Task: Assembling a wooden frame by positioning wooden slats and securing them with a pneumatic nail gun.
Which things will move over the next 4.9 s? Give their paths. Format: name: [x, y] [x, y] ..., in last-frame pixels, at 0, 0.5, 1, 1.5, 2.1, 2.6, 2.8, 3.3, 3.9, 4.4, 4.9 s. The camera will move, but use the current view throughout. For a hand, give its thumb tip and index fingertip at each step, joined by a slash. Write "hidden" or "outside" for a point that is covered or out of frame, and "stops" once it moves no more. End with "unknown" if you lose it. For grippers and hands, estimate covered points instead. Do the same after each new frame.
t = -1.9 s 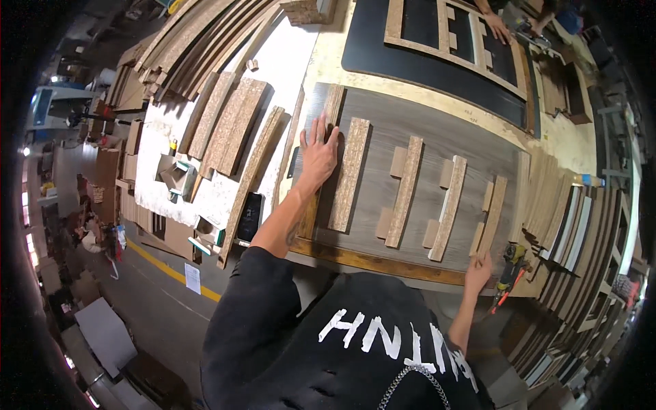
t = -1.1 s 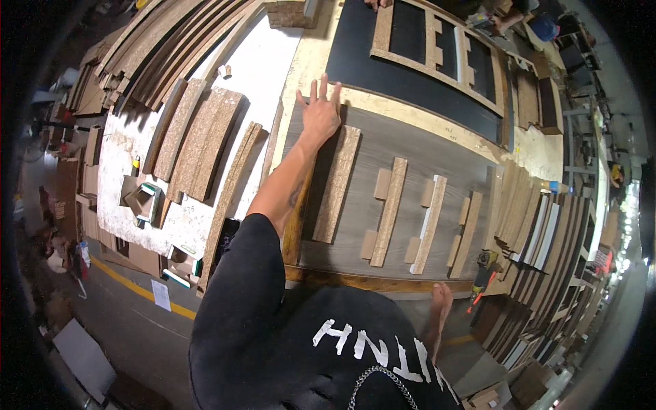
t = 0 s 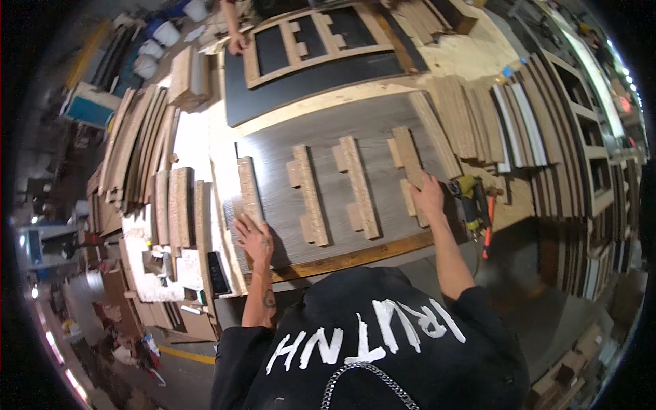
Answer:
long doubled particleboard strip: [204, 251] [204, 251] [213, 240] [188, 228] [180, 303] [249, 311] [232, 312] [145, 356] [180, 359] [174, 343] [167, 354]
left hand: [265, 223]/[244, 214] [242, 232]/[222, 228] [219, 232]/[214, 235] [210, 271]/[197, 255] [188, 268]/[172, 263] [229, 287]/[221, 277] [206, 272]/[213, 271] [146, 314]/[105, 313] [154, 300]/[149, 307] [152, 284]/[159, 286] [157, 291]/[140, 294]
right hand: [411, 184]/[424, 172] [418, 189]/[430, 178] [313, 211]/[321, 199] [192, 235]/[199, 219] [214, 303]/[211, 277] [253, 309]/[256, 261] [242, 288]/[249, 240] [178, 347]/[149, 293] [185, 347]/[184, 311] [187, 332]/[188, 288] [186, 336]/[193, 294]

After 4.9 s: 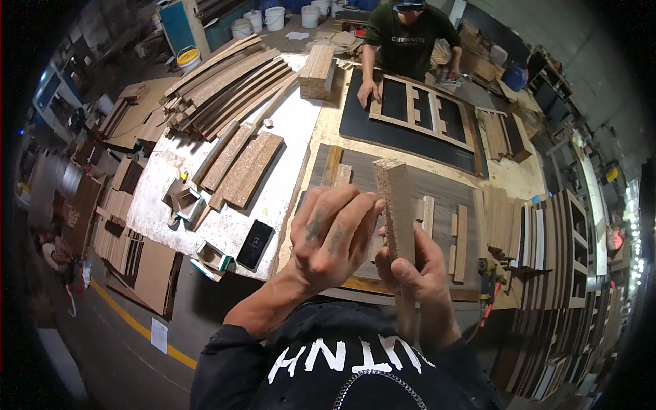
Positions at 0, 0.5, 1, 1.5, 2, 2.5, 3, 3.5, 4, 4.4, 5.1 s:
long doubled particleboard strip: [405, 269] [412, 270] [402, 287] [388, 286] [390, 287] [386, 284] [394, 289] [388, 290] [388, 294] [396, 272] [387, 281]
left hand: [373, 206]/[369, 193] [376, 224]/[375, 231] [365, 226]/[365, 222] [355, 239]/[354, 233] [352, 226]/[349, 221] [350, 233]/[350, 229] [356, 231]/[351, 218] [347, 229]/[341, 205] [349, 250]/[346, 242] [301, 214]/[299, 227] [360, 237]/[359, 232]
right hand: [398, 263]/[382, 233] [385, 273]/[408, 234] [386, 288]/[382, 250] [372, 288]/[371, 249] [369, 285]/[368, 247] [372, 279]/[364, 248] [381, 285]/[364, 254] [362, 289]/[361, 248] [374, 292]/[359, 258] [367, 274]/[384, 242] [364, 287]/[370, 253]

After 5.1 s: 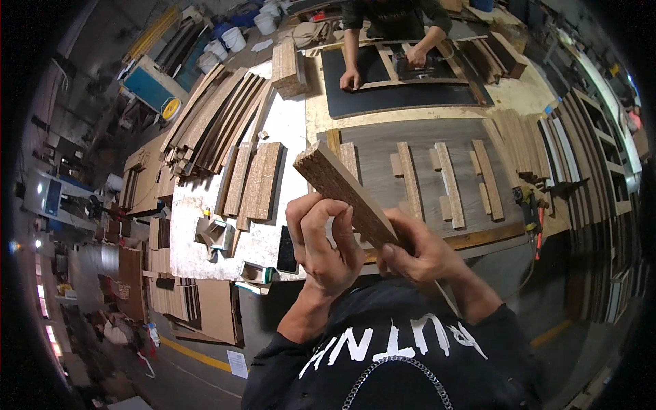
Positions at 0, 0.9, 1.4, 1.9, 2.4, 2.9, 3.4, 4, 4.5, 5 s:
long doubled particleboard strip: [392, 244] [373, 216] [376, 231] [393, 248] [385, 266] [383, 260] [380, 257] [388, 243] [388, 239] [380, 242]
left hand: [344, 209]/[338, 205] [329, 187]/[322, 179] [335, 217]/[321, 162] [339, 233]/[336, 204] [302, 217]/[289, 198] [326, 227]/[317, 222] [332, 231]/[321, 223] [338, 213]/[324, 205] [340, 210]/[331, 176] [308, 207]/[270, 142]
right hand: [375, 256]/[369, 221] [361, 221]/[361, 193] [362, 244]/[358, 225] [379, 258]/[374, 242] [373, 275]/[371, 253] [367, 264]/[369, 242] [367, 262]/[368, 242] [372, 248]/[374, 226] [372, 245]/[376, 230] [365, 250]/[371, 233]

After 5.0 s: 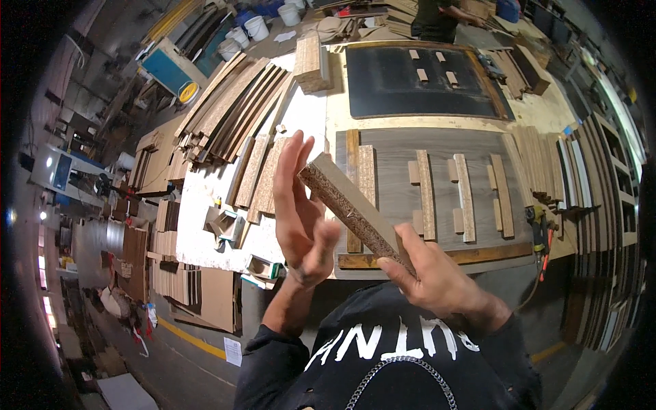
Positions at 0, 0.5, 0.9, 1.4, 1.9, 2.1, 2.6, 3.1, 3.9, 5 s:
long doubled particleboard strip: [397, 256] [388, 260] [395, 271] [397, 277] [415, 265] [424, 260] [411, 265] [462, 195] [416, 227] [442, 266]
left hand: [334, 220]/[298, 147] [336, 220]/[356, 173] [347, 256]/[355, 182] [345, 250]/[355, 209] [366, 227]/[370, 193] [389, 231]/[373, 218] [375, 230]/[369, 227] [308, 207]/[314, 211] [414, 237]/[419, 216] [471, 273]/[483, 250]
right hand: [382, 263]/[388, 246] [381, 272]/[384, 235] [381, 283]/[379, 245] [382, 286]/[380, 249] [402, 275]/[410, 249] [411, 273]/[422, 249] [396, 266]/[405, 259] [451, 197]/[453, 197] [519, 240]/[520, 239] [536, 238]/[545, 227]

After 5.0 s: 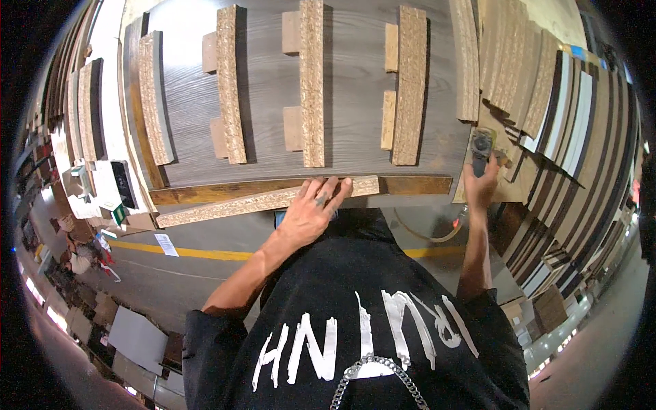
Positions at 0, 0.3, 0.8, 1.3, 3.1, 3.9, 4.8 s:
long doubled particleboard strip: [269, 201] [259, 187] [272, 183] [278, 185] [261, 177] [241, 187] [236, 183]
yellow pneumatic nail gun: [482, 149] [489, 188] [445, 259] [401, 245] [466, 230] [354, 244] [287, 217]
left hand: [327, 207]/[349, 180] [320, 205]/[347, 182] [319, 193]/[359, 191] [328, 194]/[354, 183] [238, 189]/[237, 169] [262, 199]/[254, 177] [248, 196]/[245, 177]
right hand: [470, 163]/[490, 152] [469, 193]/[472, 194] [421, 266]/[437, 253] [399, 259]/[407, 230] [458, 240]/[468, 230] [354, 265]/[367, 233] [314, 240]/[302, 210]

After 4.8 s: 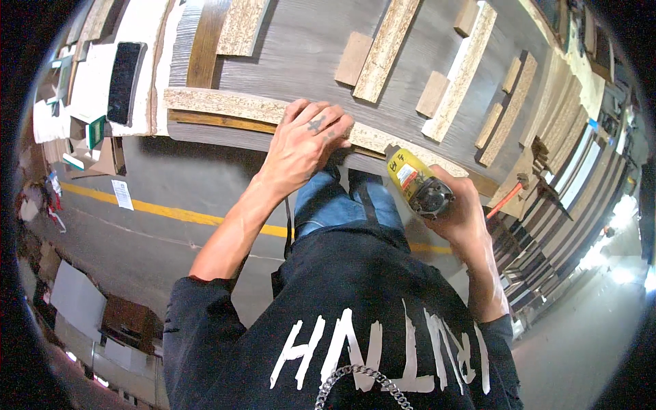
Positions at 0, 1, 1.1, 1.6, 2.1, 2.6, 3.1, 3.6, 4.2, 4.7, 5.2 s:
long doubled particleboard strip: [328, 123] [317, 132] [302, 137] [351, 135] [372, 140] [373, 140] [368, 136] [326, 117] [331, 117] [403, 79] outside
yellow pneumatic nail gun: [417, 183] [460, 221] [457, 226] [467, 248] [465, 238] [465, 215] [460, 213] [421, 184] [467, 197] [498, 171] [498, 162]
left hand: [337, 144]/[352, 119] [345, 161]/[354, 127] [330, 163]/[331, 140] [342, 156]/[374, 135] [376, 160]/[405, 137] [405, 169]/[424, 153] [383, 165]/[402, 133] [335, 135]/[356, 116] [339, 132]/[362, 113] [363, 82]/[406, 65] outside
right hand: [423, 214]/[418, 179] [442, 238]/[451, 225] [447, 237]/[451, 224] [457, 254]/[459, 248] [458, 253]/[474, 230] [463, 228]/[471, 205] [461, 229]/[467, 212] [421, 202]/[424, 180] [454, 211]/[467, 189] [487, 186]/[508, 174] [483, 175]/[502, 163]

